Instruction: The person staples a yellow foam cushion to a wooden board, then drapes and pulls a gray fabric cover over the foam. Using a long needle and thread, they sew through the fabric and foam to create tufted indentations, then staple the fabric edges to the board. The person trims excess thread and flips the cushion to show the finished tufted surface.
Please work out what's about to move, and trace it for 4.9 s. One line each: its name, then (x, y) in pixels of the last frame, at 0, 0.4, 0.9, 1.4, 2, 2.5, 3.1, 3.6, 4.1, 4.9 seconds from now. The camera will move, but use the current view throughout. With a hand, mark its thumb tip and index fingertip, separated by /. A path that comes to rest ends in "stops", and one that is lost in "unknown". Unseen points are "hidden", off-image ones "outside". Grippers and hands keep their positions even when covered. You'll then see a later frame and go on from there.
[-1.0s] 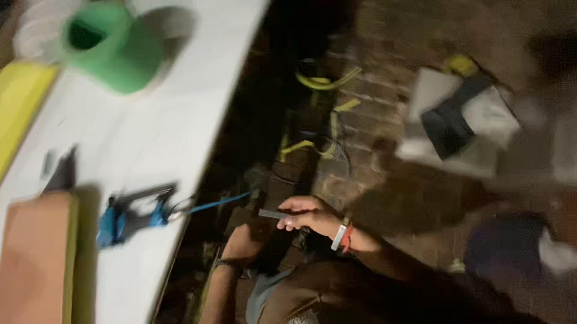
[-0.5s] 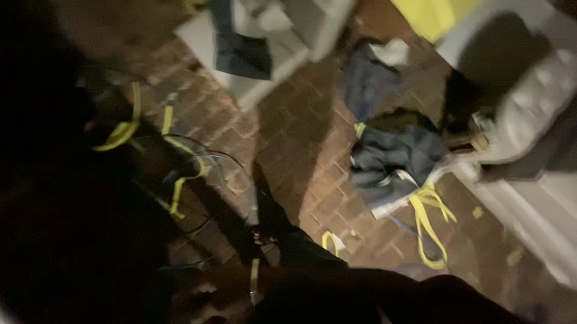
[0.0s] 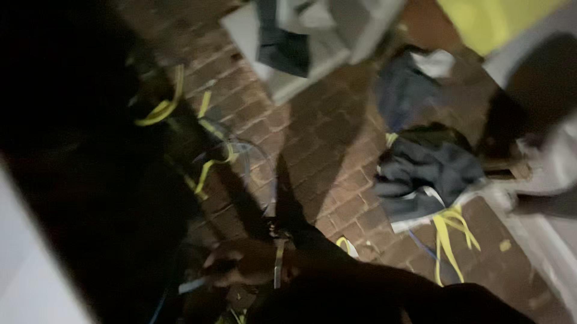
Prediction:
strip of metal staples: (193, 285) (174, 305) outside outside outside stops
left hand: (226, 275)/(227, 274) outside/(200, 320) outside outside outside outside outside outside outside outside
right hand: (220, 289)/(208, 285) outside outside outside outside outside outside outside outside outside

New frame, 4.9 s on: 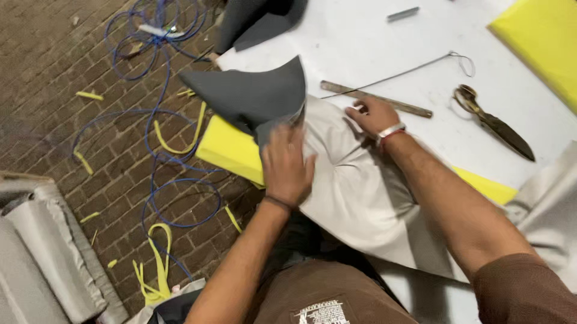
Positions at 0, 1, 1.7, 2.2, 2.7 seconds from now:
light gray fabric cover with dark backing: (379, 184) (384, 170) (352, 139) (380, 181) (384, 195)
left hand: (311, 161)/(300, 133) (284, 175)/(279, 180) (220, 170)/(219, 171) (402, 137)/(403, 124) (499, 270)/(476, 247)
right hand: (347, 114)/(357, 109) (326, 65)/(336, 75) (328, 45)/(338, 26) (459, 298)/(460, 301) (483, 304)/(456, 297)

